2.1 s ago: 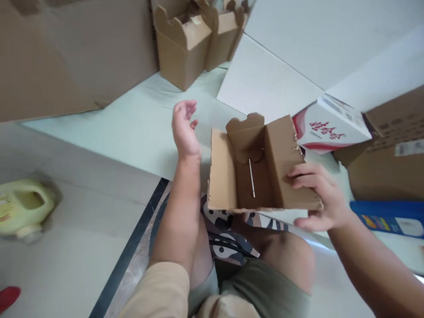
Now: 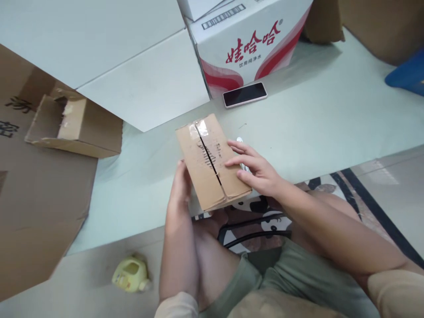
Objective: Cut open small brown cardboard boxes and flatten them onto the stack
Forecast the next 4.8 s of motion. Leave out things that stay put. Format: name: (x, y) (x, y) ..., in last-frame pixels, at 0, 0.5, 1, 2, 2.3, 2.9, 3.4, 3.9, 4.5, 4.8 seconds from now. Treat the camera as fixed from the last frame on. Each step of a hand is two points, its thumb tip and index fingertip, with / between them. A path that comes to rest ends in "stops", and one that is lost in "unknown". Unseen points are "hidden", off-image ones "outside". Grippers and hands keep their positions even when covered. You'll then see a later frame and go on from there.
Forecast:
small brown cardboard box: (212, 163) (209, 174) (227, 188) (242, 199) (240, 199) (242, 200) (242, 200) (243, 200) (243, 200) (238, 200)
white utility knife: (242, 150) (242, 153) (295, 138) (270, 183) (262, 192) (276, 191) (272, 185) (286, 179) (271, 155) (260, 153)
left hand: (189, 159)/(191, 155) (183, 162)/(176, 152) (189, 163)/(191, 148) (213, 168)/(216, 151) (211, 167)/(214, 152) (211, 167)/(214, 151) (212, 168)/(215, 150) (211, 167)/(215, 150) (211, 164)/(213, 152) (206, 166)/(208, 153)
right hand: (235, 174)/(224, 169) (237, 158)/(241, 152) (259, 140)/(271, 142) (240, 165)/(239, 163) (240, 172)/(241, 176) (245, 168)/(243, 170) (241, 166)/(242, 165) (246, 169)/(246, 174) (253, 149)/(252, 143) (246, 155)/(237, 146)

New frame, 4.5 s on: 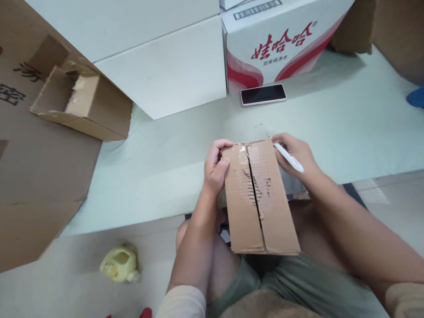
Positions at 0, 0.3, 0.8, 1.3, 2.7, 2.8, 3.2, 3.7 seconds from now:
small brown cardboard box: (260, 198) (254, 198) (229, 194) (245, 166) (251, 156) (249, 156) (241, 155) (235, 140)
white utility knife: (288, 156) (276, 152) (257, 146) hidden hidden hidden hidden hidden
left hand: (229, 157)/(231, 146) (224, 158)/(225, 146) (205, 149)/(207, 141) (202, 136)/(202, 136) (222, 148)/(211, 131) (219, 149)/(210, 133) (209, 151)/(198, 136) (195, 149)/(189, 142)
right hand: (270, 148)/(269, 142) (260, 154)/(250, 144) (254, 162)/(259, 166) (268, 155)/(266, 130) (265, 148)/(256, 146) (264, 148)/(256, 143) (266, 146)/(264, 135) (294, 147)/(280, 133)

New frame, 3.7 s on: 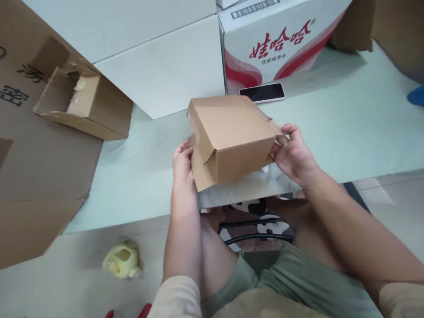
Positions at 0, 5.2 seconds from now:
right hand: (288, 147)/(277, 133) (310, 123)/(275, 135)

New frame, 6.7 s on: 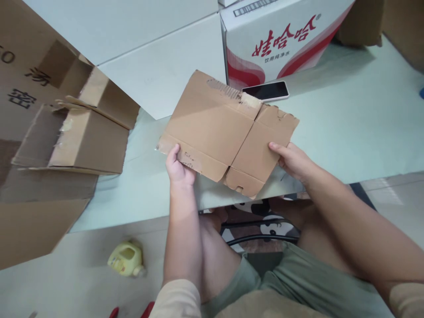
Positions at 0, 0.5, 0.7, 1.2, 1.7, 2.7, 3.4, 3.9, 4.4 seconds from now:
left hand: (178, 144)/(180, 135) (174, 144)/(180, 137) (168, 145)/(177, 136) (172, 145)/(178, 136) (172, 145)/(178, 137) (166, 145)/(176, 135) stops

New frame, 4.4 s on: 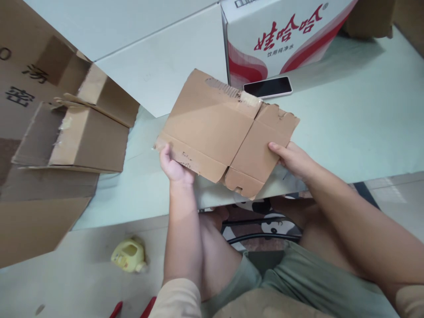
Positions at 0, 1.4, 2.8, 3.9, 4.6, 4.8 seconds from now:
left hand: (167, 143)/(176, 133) (162, 143)/(175, 131) (159, 144)/(174, 129) (160, 144)/(174, 130) (158, 146)/(169, 128) (163, 146)/(172, 130)

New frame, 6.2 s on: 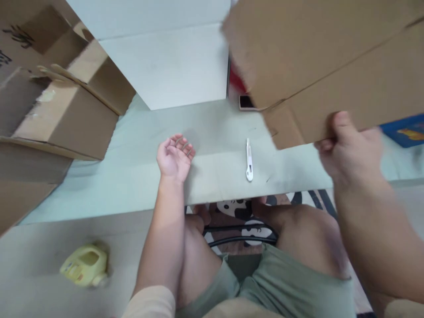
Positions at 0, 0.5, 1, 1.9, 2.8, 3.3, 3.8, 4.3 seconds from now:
small brown cardboard box: (58, 119) (58, 119) (58, 119) outside (158, 171) (237, 158) (227, 150) (220, 144)
left hand: (167, 138)/(176, 137) (178, 130)/(186, 131) (167, 128)/(176, 132) (82, 169)/(106, 173) (102, 142)/(143, 143) (190, 146)/(196, 142) unknown

